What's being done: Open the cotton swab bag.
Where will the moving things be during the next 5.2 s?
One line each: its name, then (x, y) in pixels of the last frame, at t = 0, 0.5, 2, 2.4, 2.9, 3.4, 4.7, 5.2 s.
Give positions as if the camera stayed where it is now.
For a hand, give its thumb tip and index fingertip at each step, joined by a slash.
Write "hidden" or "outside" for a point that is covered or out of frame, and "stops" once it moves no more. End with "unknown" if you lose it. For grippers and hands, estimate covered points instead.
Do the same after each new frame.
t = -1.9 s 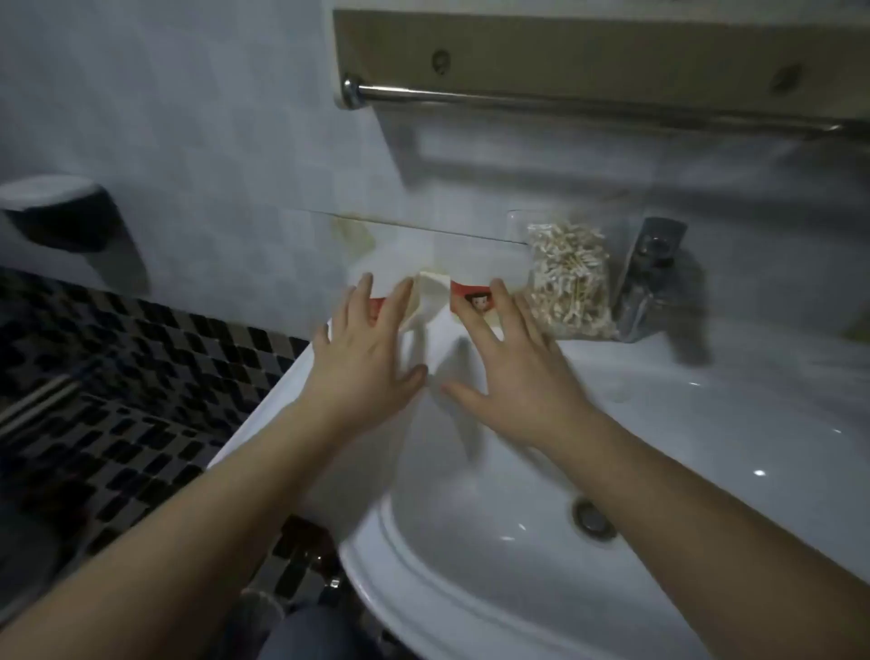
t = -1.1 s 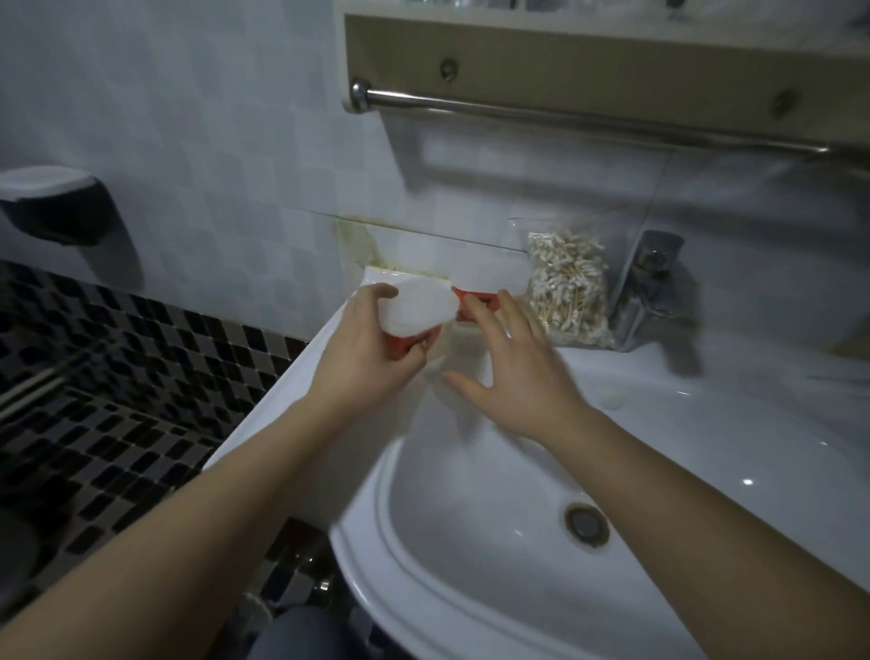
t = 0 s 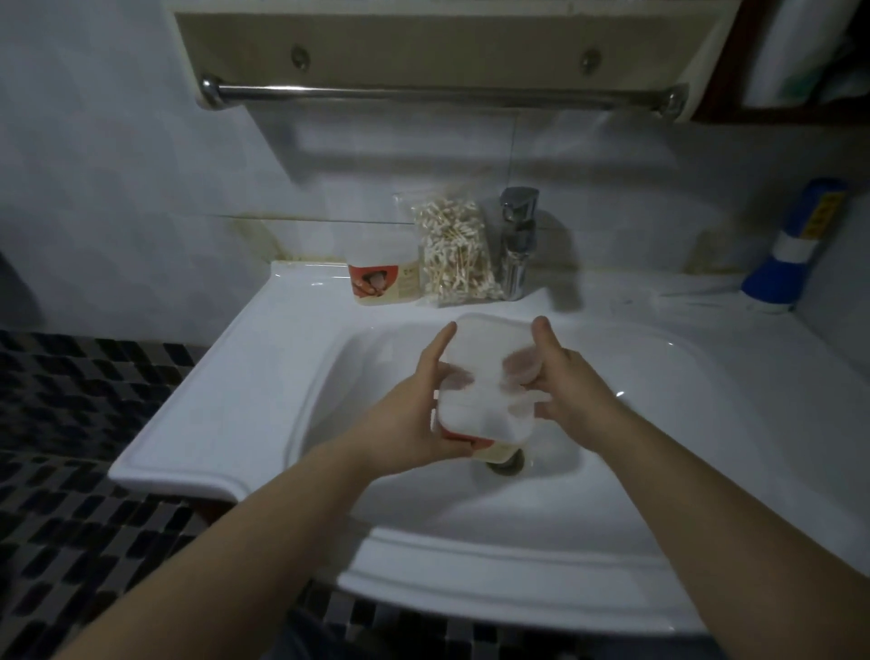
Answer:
clear plastic container with red label: (484, 412) (474, 422) (493, 452) stops
clear bag of cotton swabs: (455, 250) (455, 250) (451, 250) (488, 342) (594, 390) (576, 421) (572, 414) (569, 419)
left hand: (484, 450)/(452, 323) (471, 450)/(460, 379) (404, 306)/(386, 271) (406, 289)/(422, 289) (558, 351)/(565, 354) (549, 376)/(541, 391) (519, 361)/(517, 364) (523, 372)/(516, 359)
right hand: (535, 316)/(503, 358) (496, 379)/(493, 396) (436, 278)/(481, 227) (492, 382)/(503, 315) (603, 428)/(597, 362) (577, 369)/(579, 380) (620, 366)/(626, 382) (616, 380)/(613, 382)

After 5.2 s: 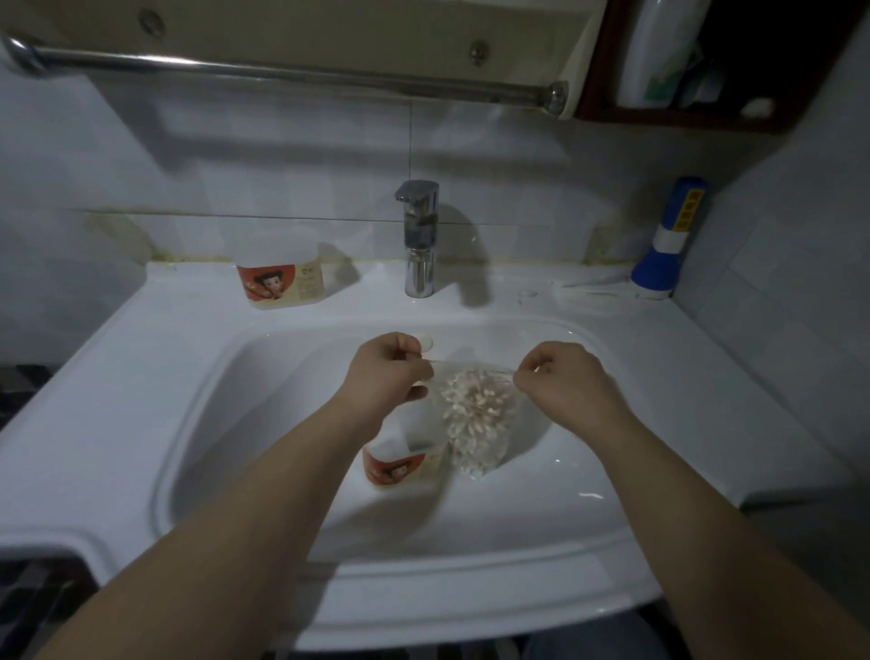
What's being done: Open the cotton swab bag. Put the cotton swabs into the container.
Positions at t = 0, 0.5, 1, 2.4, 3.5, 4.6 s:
bunch of cotton swabs: hidden hidden hidden (451, 351) (440, 332) (446, 349)
left hand: (430, 372)/(420, 359) (440, 368)/(451, 350) (435, 363)/(461, 340) (440, 332)/(438, 304) (430, 336)/(447, 329) (443, 347)/(455, 364)
right hand: (519, 373)/(516, 375) (481, 378)/(449, 373) (460, 373)/(452, 381) (452, 348)/(444, 328) (471, 335)/(456, 319) (458, 345)/(455, 336)

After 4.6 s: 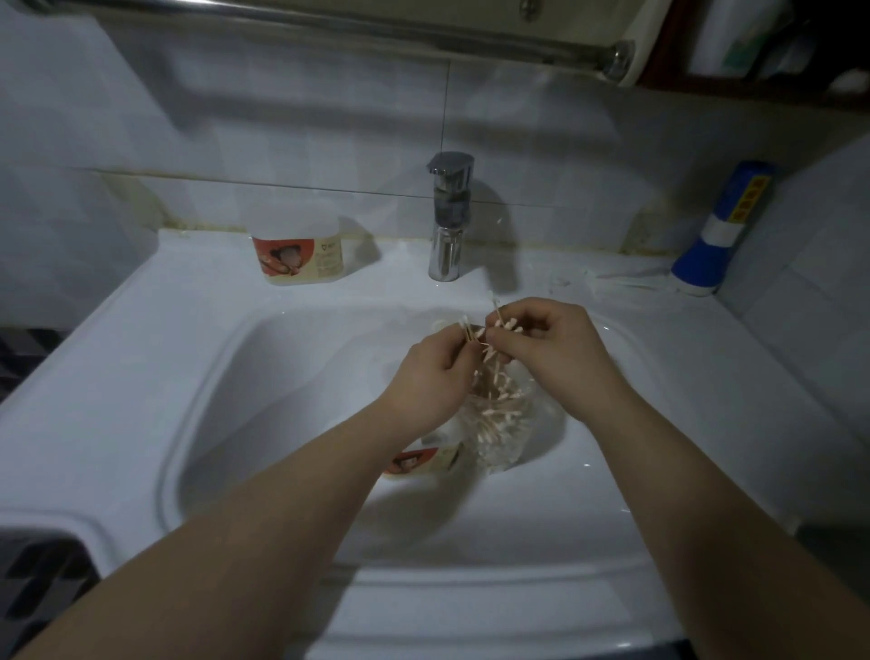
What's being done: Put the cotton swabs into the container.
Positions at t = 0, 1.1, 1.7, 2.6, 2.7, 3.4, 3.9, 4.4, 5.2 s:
bunch of cotton swabs: (474, 339) (469, 330) (437, 328) (432, 312) (431, 307) (432, 312) (448, 320) (458, 328) (437, 317)
left hand: (471, 337)/(483, 356) (476, 326)/(483, 338) (449, 320)/(462, 324) (432, 298)/(460, 320) (430, 295)/(463, 313) (441, 310)/(454, 323) (453, 319)/(468, 334) (473, 323)/(477, 341) (444, 315)/(458, 318)
right hand: (488, 335)/(487, 326) (482, 346)/(482, 321) (465, 379)/(459, 387) (474, 352)/(472, 352) (482, 338)/(480, 340) (460, 419)/(461, 390) (488, 334)/(497, 357) (490, 339)/(490, 330) (470, 374)/(470, 362)

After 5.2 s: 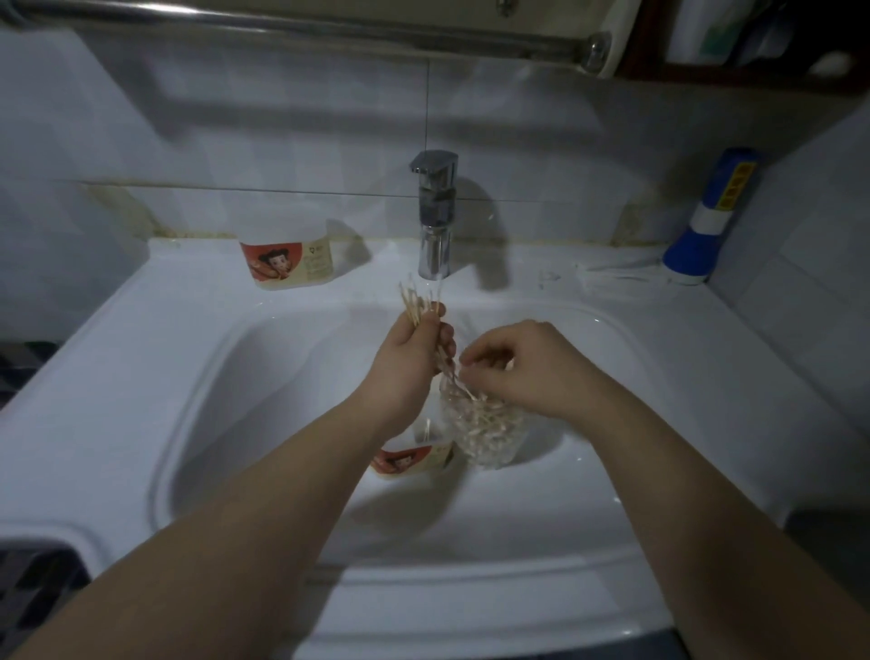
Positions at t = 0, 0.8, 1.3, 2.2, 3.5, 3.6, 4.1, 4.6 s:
bunch of cotton swabs: (426, 316) (384, 311) (450, 327) (427, 321) (407, 329) (408, 330) (406, 329) (396, 322)
left hand: (432, 313)/(446, 316) (396, 296)/(402, 298) (466, 323)/(484, 333) (442, 320)/(452, 308) (424, 317)/(417, 327) (425, 318)/(420, 325) (418, 313)/(407, 326) (418, 296)/(428, 317)
right hand: (460, 371)/(460, 359) (461, 361)/(466, 373) (474, 330)/(469, 333) (491, 315)/(488, 345) (444, 390)/(446, 366) (443, 383)/(443, 365) (463, 382)/(460, 385) (473, 350)/(475, 353)

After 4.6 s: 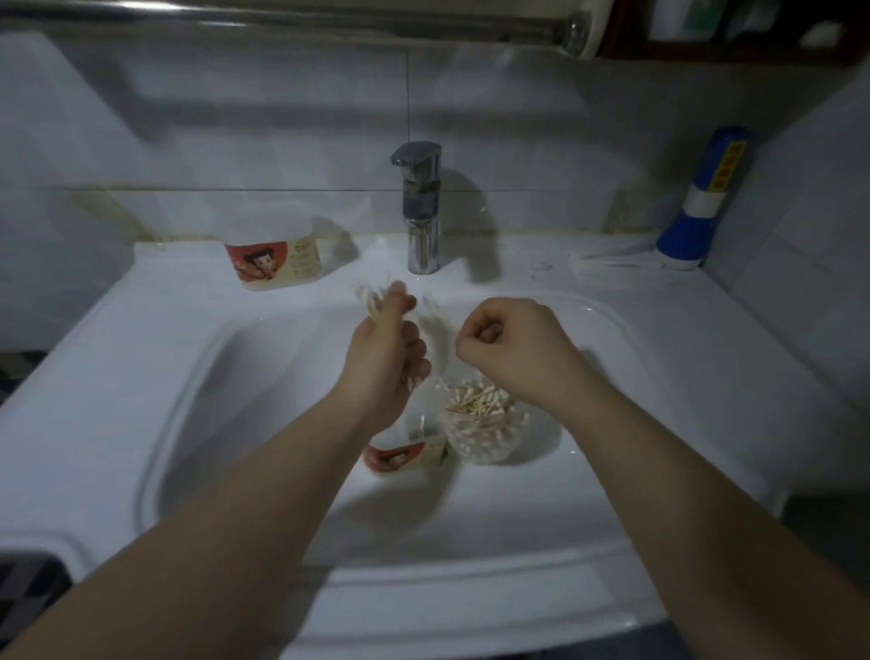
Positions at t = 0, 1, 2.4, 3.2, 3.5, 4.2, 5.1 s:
bunch of cotton swabs: (383, 318) (431, 342) (420, 347) (428, 347) (423, 354) (415, 343) (422, 339)
left hand: (404, 291)/(415, 312) (450, 348)/(471, 356) (450, 325)/(448, 352) (456, 348)/(462, 362) (453, 345)/(461, 354) (446, 323)/(445, 338) (457, 335)/(451, 349)
right hand: (461, 344)/(463, 347) (420, 329)/(410, 306) (413, 428)/(411, 302) (411, 413)/(403, 301) (420, 409)/(397, 316) (434, 371)/(436, 319) (454, 418)/(462, 403)

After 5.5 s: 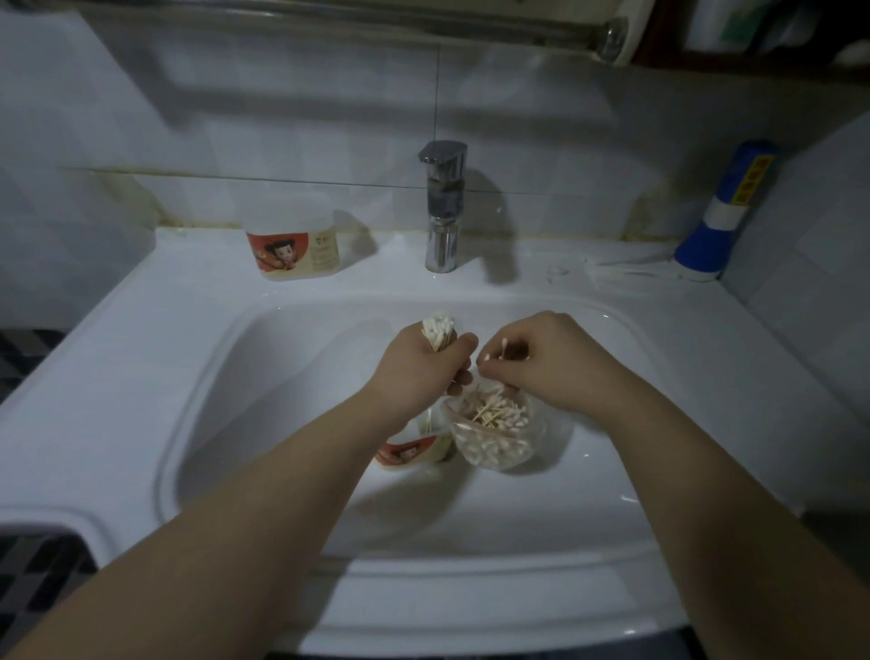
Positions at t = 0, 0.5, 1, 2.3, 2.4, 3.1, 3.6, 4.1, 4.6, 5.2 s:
clear bag of cotton swabs: (495, 426) (495, 426) (495, 426) (495, 426) (495, 426) (470, 440) stops
bunch of cotton swabs: (439, 337) (459, 344) (461, 345) (439, 341) (448, 359) (415, 335) (419, 329) (429, 322) (449, 335) (435, 329)
left hand: (469, 336)/(465, 356) (488, 347)/(495, 366) (485, 352)/(483, 372) (480, 349)/(452, 370) (488, 377)/(463, 393) (456, 350)/(439, 351) (440, 343)/(435, 347) (466, 312)/(478, 331) (480, 342)/(483, 362) (463, 325)/(467, 350)
right hand: (482, 367)/(480, 366) (490, 337)/(488, 332) (482, 323)/(484, 323) (477, 395)/(484, 400) (479, 394)/(484, 393) (451, 375)/(463, 377) (468, 364)/(473, 368) (478, 338)/(477, 345) (478, 330)/(477, 323) (472, 324)/(450, 302)

